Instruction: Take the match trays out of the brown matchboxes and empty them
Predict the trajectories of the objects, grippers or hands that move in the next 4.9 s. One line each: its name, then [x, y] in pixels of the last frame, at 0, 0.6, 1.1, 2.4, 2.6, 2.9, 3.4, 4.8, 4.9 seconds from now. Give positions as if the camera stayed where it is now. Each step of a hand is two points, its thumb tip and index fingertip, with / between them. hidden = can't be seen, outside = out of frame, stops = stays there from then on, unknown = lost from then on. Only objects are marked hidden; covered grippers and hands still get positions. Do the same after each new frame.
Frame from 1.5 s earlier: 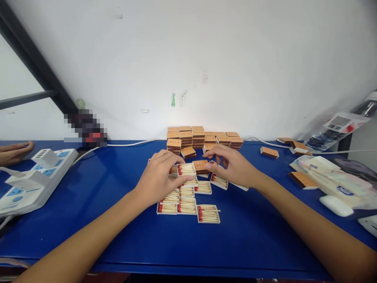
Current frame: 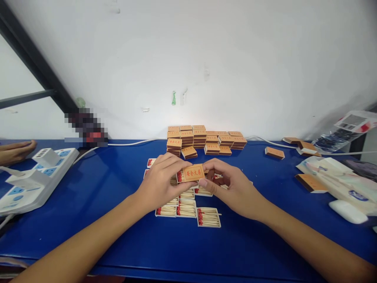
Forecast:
brown matchbox sleeve: [193, 173] [220, 146] [215, 146] [212, 144] stops
white tray of red-tipped matches: [183, 176] [186, 163] [188, 165] [186, 167] [179, 165] hidden hidden hidden hidden
brown matchbox sleeve: [202, 172] [202, 172] [202, 172] [203, 170] [205, 164] [210, 158] [199, 172] [195, 172] [195, 172]
left hand: [197, 182]/[194, 168] [190, 172]/[181, 160] [193, 174]/[182, 162] [186, 175]/[181, 164] [182, 172]/[177, 162] [193, 188]/[187, 176] [199, 190]/[196, 165] [200, 186]/[193, 164] [201, 187]/[194, 161]
right hand: [199, 177]/[201, 176] [223, 142]/[228, 147] [215, 147]/[224, 146] [203, 176]/[203, 166] [205, 171]/[206, 162] [209, 165]/[211, 156] [202, 178]/[198, 165] [202, 173]/[203, 177] [202, 171]/[207, 179]

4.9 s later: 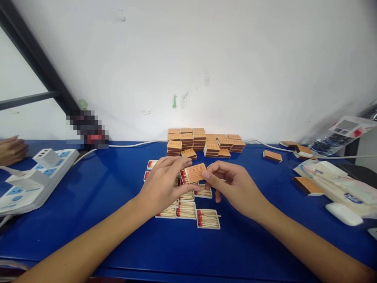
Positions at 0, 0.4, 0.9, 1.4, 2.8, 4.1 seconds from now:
brown matchbox sleeve: [196, 173] [222, 148] [230, 144] [224, 141] stops
white tray of red-tipped matches: [186, 176] [184, 166] [185, 169] [186, 170] [189, 182] [189, 182]
left hand: [201, 188]/[194, 162] [193, 177]/[186, 153] [190, 178]/[185, 161] [191, 179]/[187, 164] [148, 154]/[142, 156] [159, 158]/[156, 160]
right hand: [202, 172]/[206, 180] [228, 146]/[230, 153] [231, 144]/[236, 151] [226, 154]/[231, 154] [229, 152]/[233, 155] [226, 150]/[231, 156]

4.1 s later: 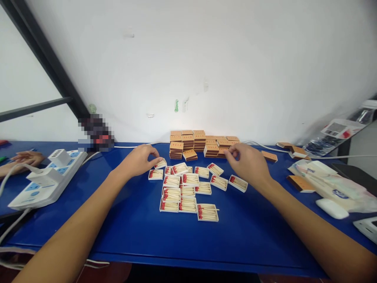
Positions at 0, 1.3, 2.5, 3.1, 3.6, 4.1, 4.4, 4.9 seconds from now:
brown matchbox sleeve: hidden [195, 167] [237, 144] [240, 155] [237, 155] stops
left hand: [163, 158]/[160, 160] [194, 174]/[192, 162] [195, 173]/[185, 156] [193, 175]/[186, 162] [195, 178]/[188, 164] [197, 181]/[189, 166] [196, 180]/[189, 166] [194, 177]/[187, 164]
right hand: [225, 151]/[229, 157] [191, 174]/[201, 171] [241, 141]/[246, 146] [239, 155]/[246, 161] [239, 157]/[244, 159] [243, 154]/[244, 155] [244, 155]/[237, 155] [242, 153]/[239, 150]

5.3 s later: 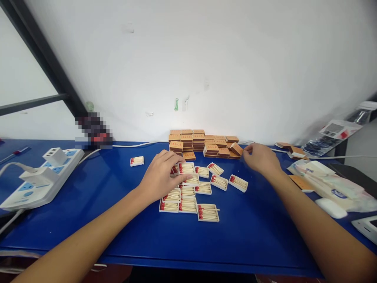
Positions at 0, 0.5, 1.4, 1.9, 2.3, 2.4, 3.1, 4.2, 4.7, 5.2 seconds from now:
white tray of red-tipped matches: [186, 168] [187, 169] [188, 169] [188, 169] [188, 170] [187, 169] [187, 170] [165, 156] [166, 162] [183, 169]
brown matchbox sleeve: [271, 157] [271, 157] [271, 157] [271, 157] [271, 157] [271, 157] [271, 157] hidden [264, 153] [266, 154]
left hand: [192, 176]/[185, 165] [193, 177]/[186, 166] [192, 177]/[186, 166] [193, 177]/[186, 166] [193, 177]/[186, 166] [193, 177]/[186, 166] [192, 177]/[186, 166] [172, 163]/[166, 155] [171, 168]/[168, 161] [187, 176]/[183, 166]
right hand: [243, 153]/[243, 155] [234, 149]/[241, 151] [234, 160]/[244, 161] [239, 146]/[238, 141] [233, 146]/[238, 142] [232, 146]/[238, 143] [237, 143]/[238, 145] unknown

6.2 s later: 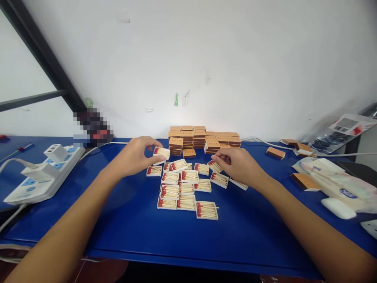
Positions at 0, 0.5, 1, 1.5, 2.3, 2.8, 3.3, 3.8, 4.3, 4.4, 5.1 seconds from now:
white tray of red-tipped matches: [161, 153] [149, 148] [154, 153] stops
brown matchbox sleeve: [189, 153] [189, 153] [189, 153] [196, 160] [191, 163] [194, 163] [200, 155] [232, 140] [239, 147] stops
left hand: [166, 157]/[163, 151] [153, 149]/[149, 146] [156, 149]/[154, 150] [189, 169]/[187, 154] [191, 171]/[191, 158] [194, 174]/[190, 156] [190, 168]/[184, 156] stops
right hand: [213, 157]/[216, 164] [214, 159]/[216, 165] [192, 157]/[193, 151] [201, 165]/[202, 158] [194, 160]/[198, 165] [195, 160]/[197, 167] [212, 143]/[218, 155] [233, 137]/[243, 146] [234, 141]/[247, 149] [234, 144]/[246, 150] [233, 145]/[246, 156]

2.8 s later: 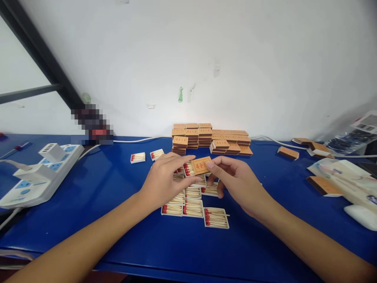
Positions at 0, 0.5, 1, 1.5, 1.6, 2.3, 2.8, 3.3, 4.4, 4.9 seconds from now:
brown matchbox sleeve: [202, 165] [208, 156] [243, 139] [250, 147] [250, 147] [246, 149] stops
left hand: [201, 177]/[197, 157] [197, 170]/[190, 157] [196, 171]/[190, 158] [195, 170]/[190, 157] [195, 170]/[190, 157] [196, 171]/[190, 157] stops
right hand: [204, 163]/[205, 170] [222, 143]/[227, 156] [244, 136]/[255, 146] [244, 140]/[258, 148] [244, 143]/[256, 150] [242, 144]/[255, 156] [238, 154]/[248, 152] [241, 154]/[248, 154] [233, 157]/[243, 145] [234, 147]/[253, 133]

